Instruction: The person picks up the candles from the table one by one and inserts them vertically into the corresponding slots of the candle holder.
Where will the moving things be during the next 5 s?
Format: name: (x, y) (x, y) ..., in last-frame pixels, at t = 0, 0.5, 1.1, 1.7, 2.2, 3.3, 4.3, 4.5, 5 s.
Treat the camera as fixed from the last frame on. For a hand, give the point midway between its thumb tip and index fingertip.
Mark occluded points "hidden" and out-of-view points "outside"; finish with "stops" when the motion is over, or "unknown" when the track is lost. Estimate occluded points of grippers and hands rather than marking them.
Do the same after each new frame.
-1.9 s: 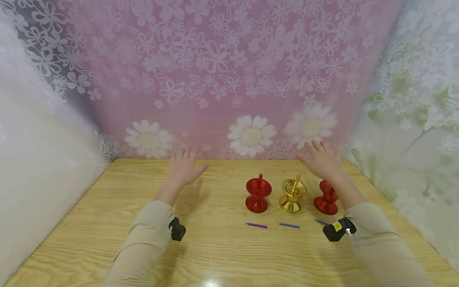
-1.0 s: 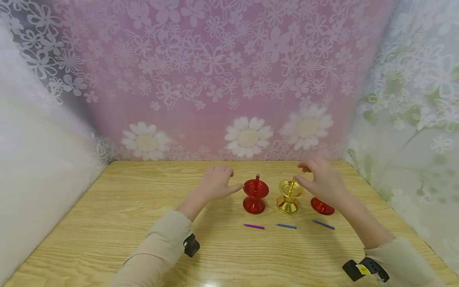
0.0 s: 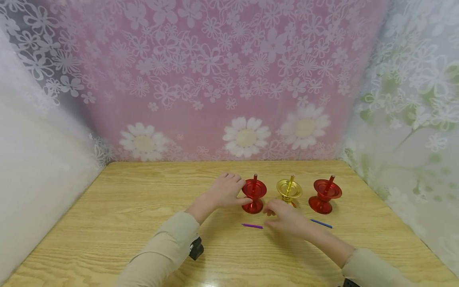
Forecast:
purple candle: (252, 226) (252, 226) (252, 226) (252, 224) (255, 218) (270, 180) (260, 167) stops
right hand: (269, 217) (261, 223) (258, 226) (259, 224) (261, 218) (273, 181) (264, 169) stops

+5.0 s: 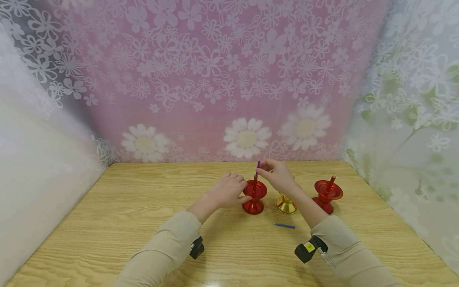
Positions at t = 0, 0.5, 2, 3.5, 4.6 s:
left hand: (250, 194) (251, 194) (261, 191) (288, 201) (287, 201)
right hand: (261, 170) (261, 170) (276, 176) (292, 224) (294, 225)

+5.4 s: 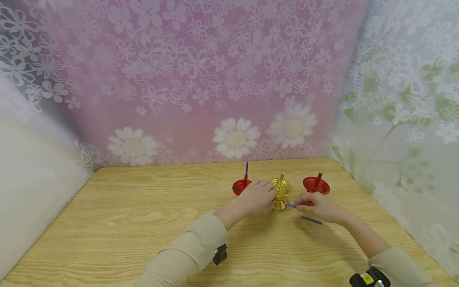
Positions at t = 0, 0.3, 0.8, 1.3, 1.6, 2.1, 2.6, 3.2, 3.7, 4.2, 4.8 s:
blue candle: (294, 206) (296, 197) (300, 181) (294, 171) (288, 167) (286, 167) stops
right hand: (299, 207) (302, 198) (302, 182) (297, 172) (291, 169) (289, 169) (289, 168) (289, 169) (287, 170) (287, 169) (304, 178)

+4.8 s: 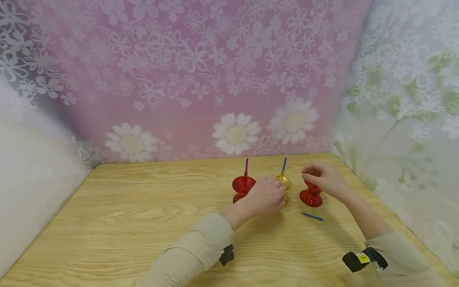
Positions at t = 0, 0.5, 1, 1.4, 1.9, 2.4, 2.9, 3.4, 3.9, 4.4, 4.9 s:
blue candle: (313, 217) (313, 217) (313, 217) (313, 217) (312, 216) (314, 214) (326, 210) (334, 185) (331, 166) (328, 162) (326, 163)
left hand: (286, 196) (302, 198) (312, 197) stops
right hand: (305, 174) (329, 191) (324, 208) (315, 213) (317, 217) (319, 215) (330, 212) (339, 188) (334, 169) (331, 164) (329, 165)

